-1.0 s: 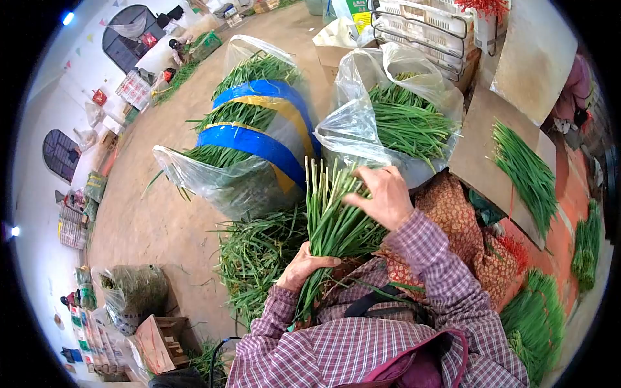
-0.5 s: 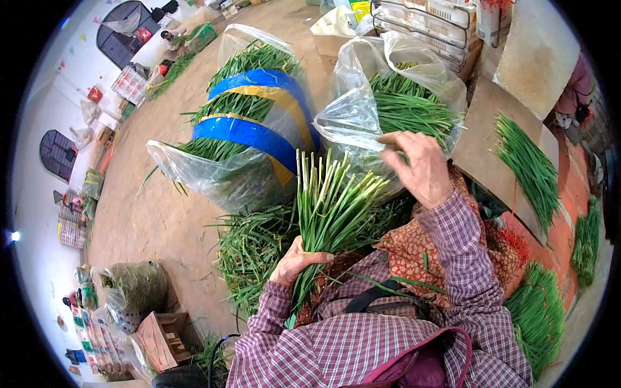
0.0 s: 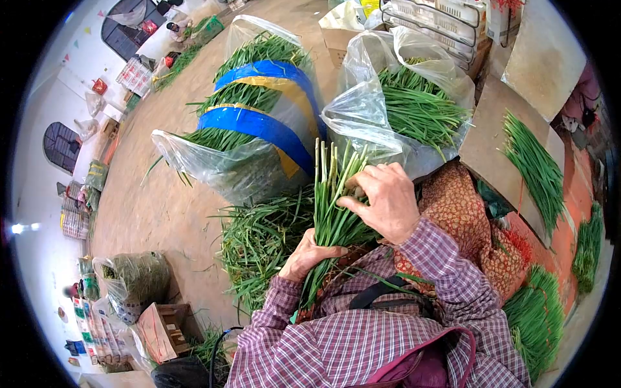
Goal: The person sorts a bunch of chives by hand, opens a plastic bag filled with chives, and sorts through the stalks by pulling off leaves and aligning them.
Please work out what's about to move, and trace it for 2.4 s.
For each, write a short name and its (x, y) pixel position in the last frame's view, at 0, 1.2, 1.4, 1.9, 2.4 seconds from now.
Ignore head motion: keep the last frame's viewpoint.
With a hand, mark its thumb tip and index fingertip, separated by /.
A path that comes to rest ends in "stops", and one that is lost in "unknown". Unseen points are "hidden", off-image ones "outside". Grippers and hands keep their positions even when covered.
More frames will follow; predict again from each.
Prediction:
bunch of green chives: (333, 219) (348, 215) (351, 220) (353, 221) (358, 224)
left hand: (346, 250)/(345, 236) (360, 247)/(355, 240) (358, 254)/(356, 245) (356, 251)/(355, 240) (362, 257)/(360, 248)
right hand: (345, 202)/(359, 190) (348, 181)/(362, 184) (370, 156)/(377, 164) (351, 193)/(368, 189) (422, 129)/(422, 142)

